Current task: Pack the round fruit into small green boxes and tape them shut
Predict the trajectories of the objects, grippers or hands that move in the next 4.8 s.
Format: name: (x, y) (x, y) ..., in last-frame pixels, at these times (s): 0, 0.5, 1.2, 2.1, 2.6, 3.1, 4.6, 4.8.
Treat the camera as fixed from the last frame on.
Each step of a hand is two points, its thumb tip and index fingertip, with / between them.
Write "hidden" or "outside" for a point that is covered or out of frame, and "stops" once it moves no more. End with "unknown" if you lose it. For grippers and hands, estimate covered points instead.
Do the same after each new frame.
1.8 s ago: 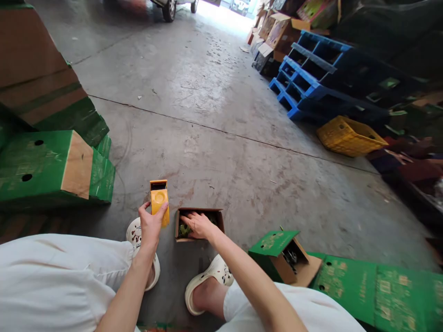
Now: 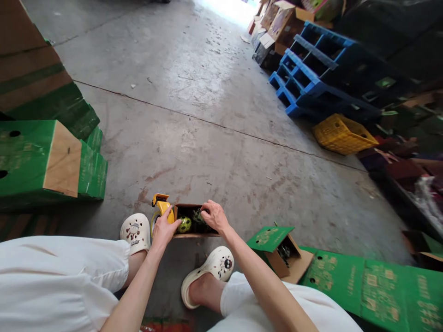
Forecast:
yellow tape dispenser: (162, 209) (163, 210) (164, 210) (162, 210) (162, 210) (160, 211) (225, 216) (224, 219)
round green fruit: (185, 224) (185, 226) (190, 219) (193, 219) stops
left hand: (178, 219)/(170, 206) (179, 220)/(170, 207) (180, 220)/(171, 207) (177, 220)/(170, 209) (177, 219)/(168, 208) (177, 216)/(166, 207) (191, 217)/(179, 204) (190, 212)/(181, 205)
right hand: (205, 210)/(200, 211) (184, 227)/(185, 217) (194, 221)/(196, 218) (182, 229)/(184, 227) (210, 225)/(204, 216) (208, 223)/(207, 217) (212, 225)/(225, 221) (212, 226)/(224, 221)

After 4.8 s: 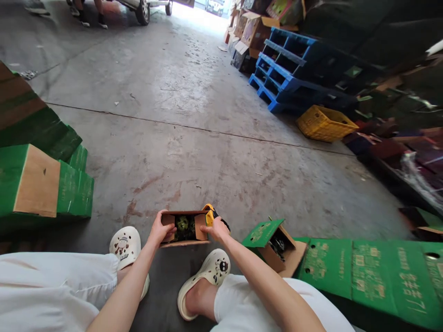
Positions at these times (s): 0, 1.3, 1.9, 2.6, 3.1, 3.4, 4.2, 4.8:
yellow tape dispenser: (213, 218) (189, 222) (200, 202) (183, 204) (185, 202) (186, 202) (207, 211) (205, 208)
small green cardboard box: (185, 228) (178, 224) (184, 217) (181, 218) (185, 223) (189, 225) (190, 229) (188, 229)
left hand: (176, 214)/(168, 210) (175, 217)/(169, 207) (171, 218)/(166, 209) (171, 218)/(167, 205) (192, 237)/(187, 213) (190, 240)/(191, 223) (184, 231)/(190, 231) (197, 249)/(198, 216)
right hand: (201, 227)/(214, 221) (192, 237)/(191, 219) (195, 225)/(198, 201) (189, 229)/(184, 197) unknown

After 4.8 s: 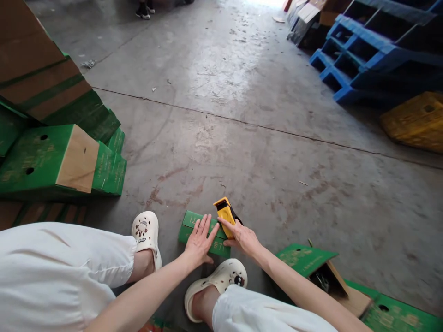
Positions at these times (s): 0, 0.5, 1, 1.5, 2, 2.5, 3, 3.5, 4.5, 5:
yellow tape dispenser: (227, 216) (232, 217) (232, 207) (234, 213) (236, 220) (235, 223) (223, 216) (217, 221) (213, 222) (222, 222)
small green cardboard box: (205, 233) (208, 229) (212, 225) (214, 224) (212, 224) stops
left hand: (212, 258)/(218, 223) (207, 245)/(226, 222) (215, 239)/(221, 217) (215, 238)/(218, 214) (214, 237)/(218, 214) (213, 236)/(217, 213) (212, 237)/(216, 218) (198, 218)/(204, 214) (200, 209)/(199, 211) (199, 208)/(196, 208)
right hand: (227, 243)/(219, 219) (227, 235)/(225, 217) (233, 219)/(237, 198) (235, 213)/(231, 217) (232, 207)/(233, 221) (234, 220)/(232, 228) (225, 213)/(229, 226) (216, 216)/(223, 229) (212, 218)/(224, 230) (221, 219)/(228, 232)

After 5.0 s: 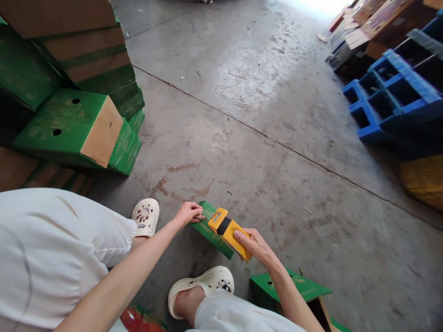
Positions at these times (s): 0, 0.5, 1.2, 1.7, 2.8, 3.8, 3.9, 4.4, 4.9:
yellow tape dispenser: (230, 233) (221, 229) (213, 224) (213, 223) (237, 240) (252, 259) (253, 260) (249, 258) (286, 293)
small green cardboard box: (215, 229) (215, 229) (215, 229) (210, 226) (222, 231) (226, 236) (224, 232) (220, 233) (220, 235)
left hand: (206, 211)/(202, 211) (191, 200)/(191, 200) (193, 204)/(193, 204) (193, 210)/(193, 196) (201, 235)/(214, 207) (207, 236)/(221, 212) (207, 236)/(221, 213) (220, 250)/(234, 225) (221, 251)/(234, 226)
right hand: (232, 231)/(234, 244) (221, 227)/(227, 238) (212, 219)/(225, 231) (213, 218)/(225, 231) (230, 234)/(244, 247) (246, 253)/(258, 266) (250, 254)/(263, 269) (243, 253)/(254, 266) (282, 288)/(298, 305)

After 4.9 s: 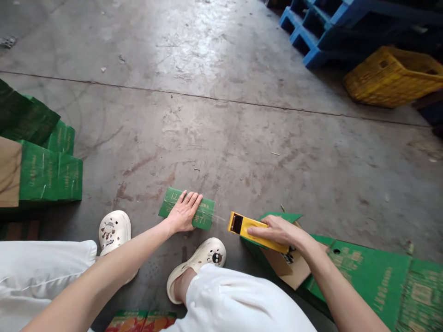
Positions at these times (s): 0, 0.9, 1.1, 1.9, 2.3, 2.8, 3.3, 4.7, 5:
yellow tape dispenser: (255, 231) (260, 239) (266, 240) (228, 222) (232, 211) (193, 219) (188, 216) (204, 216) (231, 238)
small green cardboard box: (187, 209) (186, 209) (185, 209) (187, 209) (187, 200) (178, 201) (178, 201) (174, 201) (175, 201)
left hand: (197, 223)/(202, 196) (196, 226)/(210, 205) (195, 226)/(210, 205) (188, 229)/(201, 199) (179, 218)/(181, 191) (168, 199)/(174, 205) (169, 196)/(171, 198) (181, 219)/(179, 190) (181, 218)/(180, 191)
right hand: (250, 229)/(266, 237) (253, 235)/(272, 245) (259, 237)/(278, 247) (225, 221)/(234, 221) (231, 210)/(240, 220) (193, 220)/(204, 227) (187, 218)/(202, 225) (201, 215)/(212, 223) (225, 234)/(238, 243)

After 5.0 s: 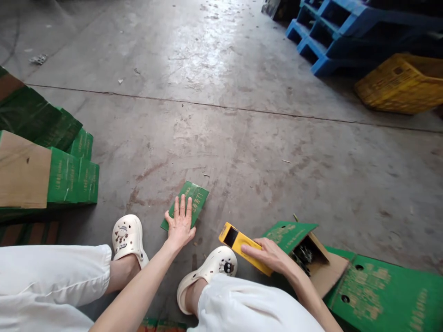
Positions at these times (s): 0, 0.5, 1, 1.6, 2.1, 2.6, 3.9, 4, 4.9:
yellow tape dispenser: (244, 248) (224, 230) (187, 208) (206, 228) (194, 216) (185, 206) (216, 237) (220, 241) (203, 227)
small green cardboard box: (186, 208) (183, 206) (165, 191) (171, 194) (173, 195) (162, 185) (181, 200) (182, 200) (178, 200)
left hand: (191, 225)/(191, 198) (185, 222)/(183, 193) (172, 212)/(161, 185) (172, 213)/(168, 184) (173, 216)/(172, 187) (156, 189)/(154, 171) (176, 214)/(176, 186) (176, 214)/(176, 186) (172, 210)/(173, 183)
right hand: (238, 244)/(252, 253) (217, 228)/(230, 236) (181, 207)/(192, 214) (204, 226)/(218, 236) unknown

